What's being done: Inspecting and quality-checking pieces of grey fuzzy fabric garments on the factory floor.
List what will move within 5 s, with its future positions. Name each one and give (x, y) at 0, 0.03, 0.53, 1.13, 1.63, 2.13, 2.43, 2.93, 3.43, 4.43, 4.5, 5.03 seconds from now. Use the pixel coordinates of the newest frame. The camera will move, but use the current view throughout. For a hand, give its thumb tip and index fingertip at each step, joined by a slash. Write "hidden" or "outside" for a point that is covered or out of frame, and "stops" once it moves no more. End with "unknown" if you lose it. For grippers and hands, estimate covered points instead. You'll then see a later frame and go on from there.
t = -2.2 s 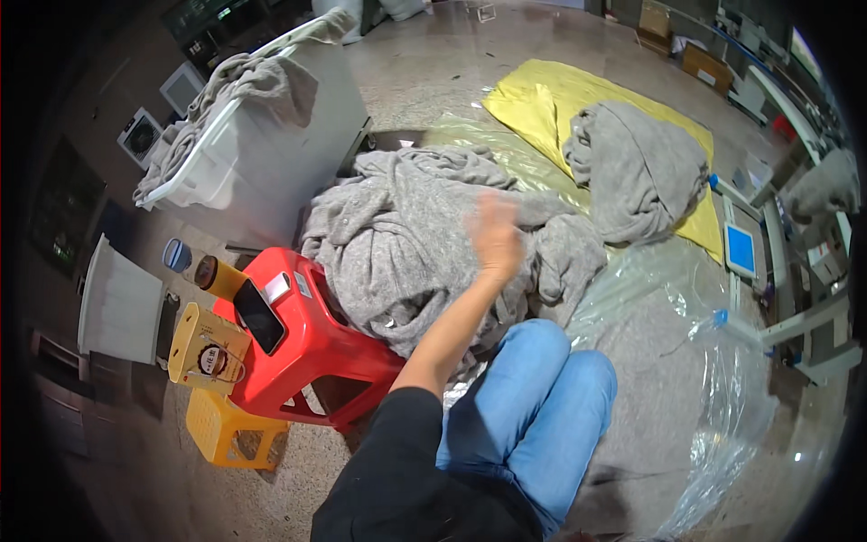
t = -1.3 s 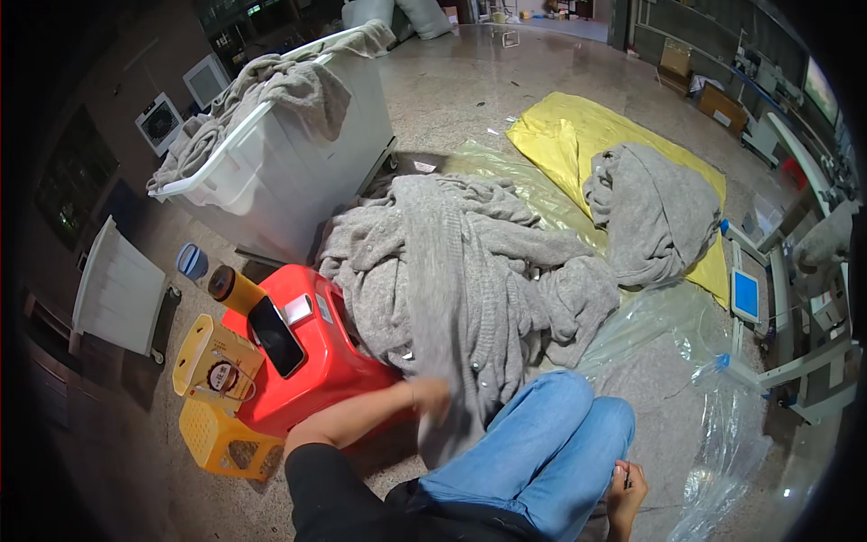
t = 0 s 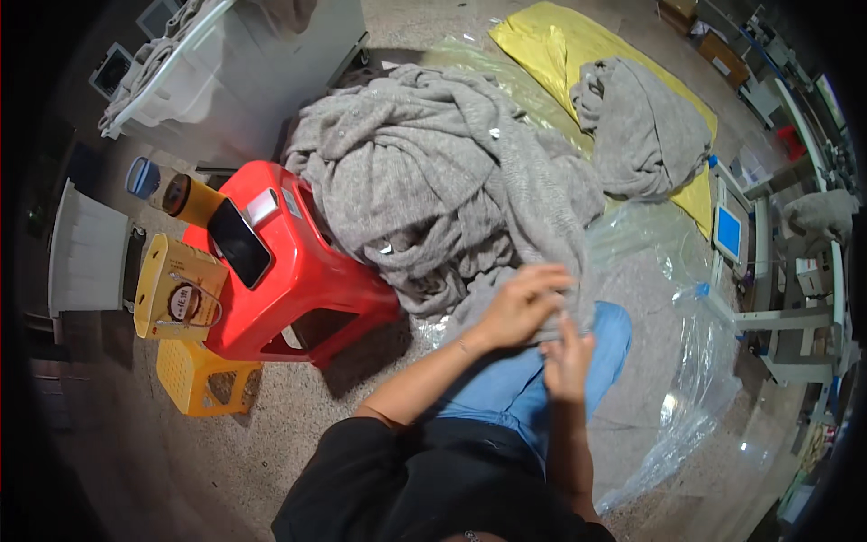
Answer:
grey fuzzy cardigan: (539, 237) (546, 247) (572, 298) (556, 248) (568, 336) (594, 346) (578, 332) (613, 306) (591, 352) (565, 340) stops
small metal thread snips: hidden hidden (688, 349) (701, 262) (647, 410) hidden hidden hidden hidden (527, 399) (526, 400) (480, 339)
left hand: (557, 305)/(562, 297) (533, 296)/(539, 288) (491, 277)/(485, 277) (527, 285)/(525, 270) (504, 373)/(504, 370) (513, 323)/(510, 292) (518, 318)/(517, 302) (579, 218)/(574, 194) (492, 307)/(493, 284) (472, 352)/(469, 322) (472, 352)/(469, 324) (459, 343)/(462, 340)
right hand: (564, 314)/(564, 308) (581, 314)/(579, 311) (665, 332)/(675, 325) (685, 255)/(691, 244) (624, 403)/(628, 393) (715, 410)/(722, 404) (538, 394)/(565, 381) (671, 364)/(683, 347) (604, 467)/(600, 463) (521, 395)/(524, 381) (521, 394)/(526, 379) (486, 347)/(492, 340)

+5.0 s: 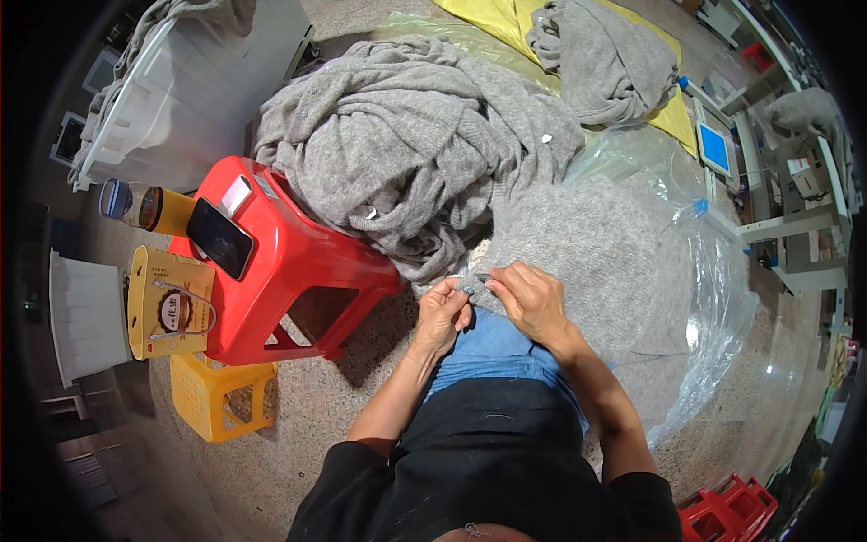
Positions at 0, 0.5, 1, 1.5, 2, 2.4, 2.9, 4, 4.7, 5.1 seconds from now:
small metal thread snips: (486, 276) (482, 285) (501, 295) (507, 294) (489, 285) (499, 290) (485, 313) (514, 296) (512, 296) (493, 309)
left hand: (465, 290)/(468, 287) (459, 286)/(468, 286) (461, 284)/(468, 282) (465, 292)/(465, 275) (470, 300)/(473, 291) (467, 303)/(468, 300) (454, 304)/(457, 303) (455, 280)/(458, 271) (470, 293)/(473, 288) (474, 304)/(476, 302)
right hand: (495, 284)/(499, 275) (489, 288)/(493, 281) (496, 289)/(495, 285) (494, 290)/(493, 282) (482, 291)/(484, 285) (482, 298)/(478, 297) (495, 305)/(480, 328) (507, 296)/(512, 286) (504, 293)/(511, 287) (501, 307)/(492, 329)

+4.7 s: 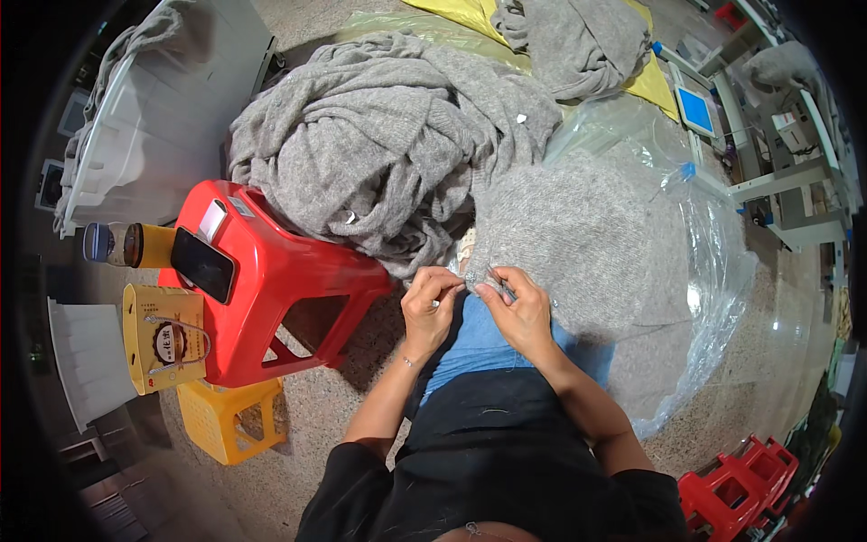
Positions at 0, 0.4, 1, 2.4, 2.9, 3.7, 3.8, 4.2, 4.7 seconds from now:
small metal thread snips: (500, 285) (482, 301) (480, 301) (548, 285) (547, 290) (555, 298) (557, 298) (562, 298) (525, 320)
left hand: (457, 286)/(459, 281) (462, 298)/(464, 296) (462, 300)/(464, 298) (440, 290)/(436, 291) (454, 282)/(453, 287) (514, 305)/(509, 299) (511, 300)/(507, 295) (521, 308)/(537, 298) (495, 300)/(495, 299)
right hand: (491, 283)/(498, 275) (490, 298)/(484, 320) (484, 297)/(484, 312) (553, 274)/(532, 287) (554, 285)/(534, 298) (562, 286)/(542, 297) (566, 288)/(545, 298) (573, 287)/(550, 296) (542, 306)/(524, 326)

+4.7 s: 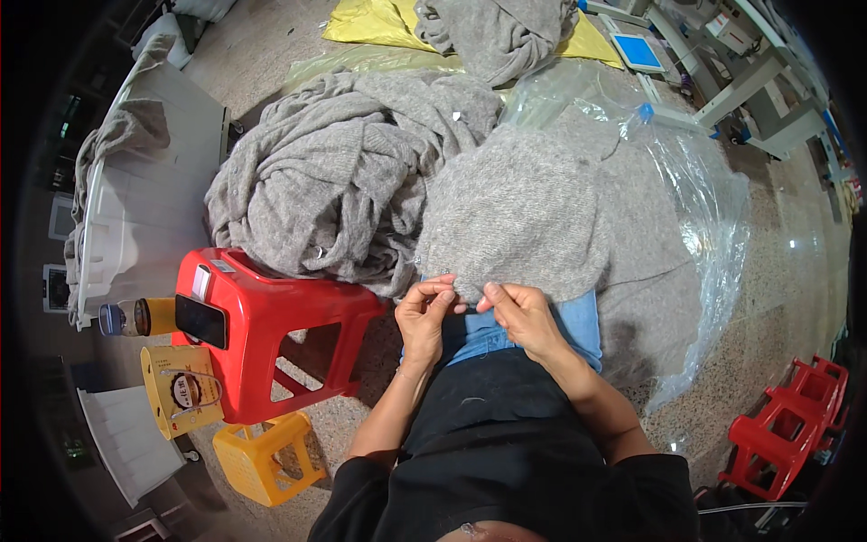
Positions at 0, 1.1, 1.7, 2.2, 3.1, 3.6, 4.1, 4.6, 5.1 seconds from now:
grey fuzzy cardigan: (518, 217) (514, 219) (513, 199) (513, 200) (513, 208) (509, 206) (504, 212) (597, 176) (702, 152)
small metal thread snips: (481, 302) (464, 300) (507, 242) (506, 242) (474, 287) (500, 292) (611, 269) (785, 226) hidden
left hand: (449, 290)/(450, 289) (459, 308)/(455, 306) (418, 247)/(416, 241) (447, 259)/(437, 255) (460, 282)/(460, 284) (466, 289)/(465, 288) (392, 262)/(386, 244) (441, 188)/(457, 159) (518, 28)/(533, 13)
right hand: (492, 284)/(484, 308) (472, 298)/(475, 323) (489, 244)/(490, 225) (486, 247)/(492, 225) (480, 283)/(481, 301) (502, 272)/(495, 286) (439, 281)/(445, 246) (747, 197)/(750, 182) unknown

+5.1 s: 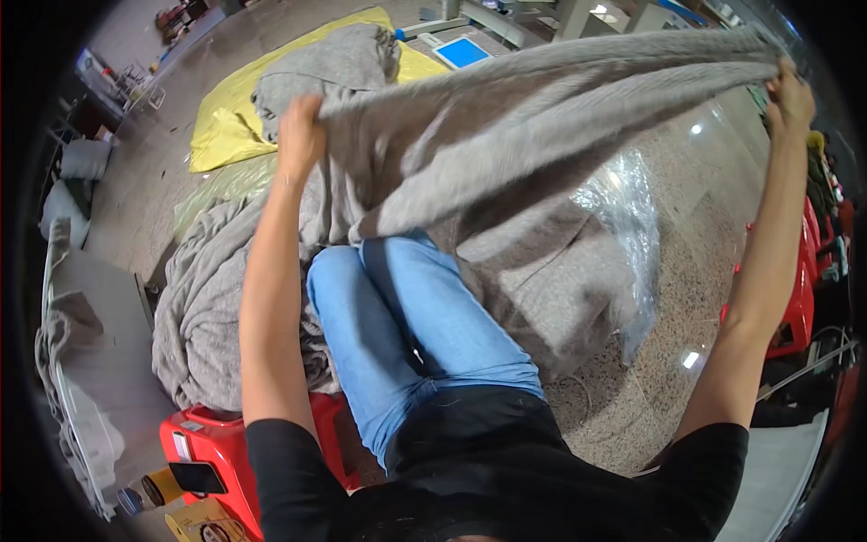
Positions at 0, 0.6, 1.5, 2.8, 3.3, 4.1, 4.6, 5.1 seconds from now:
grey fuzzy cardigan: (515, 135) (492, 230) (376, 234) (376, 234) (376, 234) hidden hidden hidden
grey fuzzy cardigan: hidden hidden (244, 334) (286, 262) (278, 176) (427, 295) (435, 290) (414, 304)
small metal thread snips: hidden hidden (459, 257) hidden hidden hidden (482, 337) (385, 373)
left hand: (313, 119)/(320, 97) (376, 179)/(390, 173) (365, 338)/(364, 337) (299, 290)/(286, 271) (161, 195)/(160, 180) (351, 386)/(351, 373) (339, 357)/(342, 353) (335, 370)/(341, 368)
right hand: (782, 57)/(781, 65) (652, 357)/(651, 357) (443, 258)/(441, 258) (333, 282)/(335, 276) (392, 100)/(370, 84) (522, 365)/(513, 356) (467, 341)/(463, 334) (380, 360)/(383, 383)

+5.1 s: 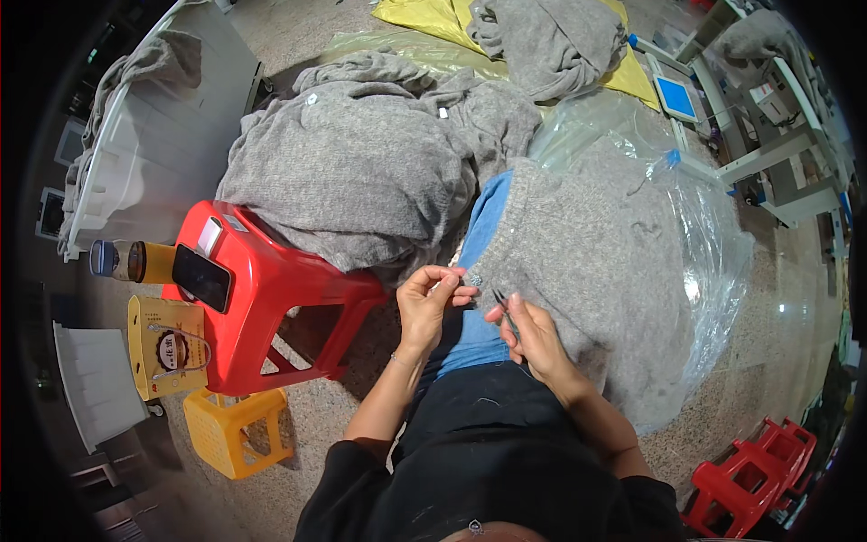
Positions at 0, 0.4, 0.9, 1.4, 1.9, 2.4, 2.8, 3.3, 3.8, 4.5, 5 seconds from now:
grey fuzzy cardigan: (576, 271) (583, 273) (585, 272) (583, 269) (579, 274) (586, 273) (574, 272) (544, 263) (557, 265) stops
small metal thread snips: (505, 310) (478, 300) (480, 298) (490, 295) (538, 305) (571, 313) (562, 313) (552, 312) (540, 310) (473, 299) (501, 294)
left hand: (453, 273)/(458, 275) (461, 287)/(462, 290) (461, 289)/(464, 294) (446, 280)/(454, 283) (477, 313)/(475, 301) (462, 288)/(455, 280) (445, 236)/(444, 235) (440, 217)/(435, 216) (471, 287)/(461, 291) (463, 297)/(465, 297) (449, 290)/(447, 287)
right hand: (515, 296)/(492, 317) (487, 295)/(480, 322) (488, 294)/(478, 317) (497, 291)/(487, 316) (549, 290)/(526, 307) (556, 300)/(553, 296) (606, 325)/(615, 312) (560, 201)/(570, 182) (522, 299)/(520, 299) (481, 297)/(483, 319) (499, 289)/(494, 315)

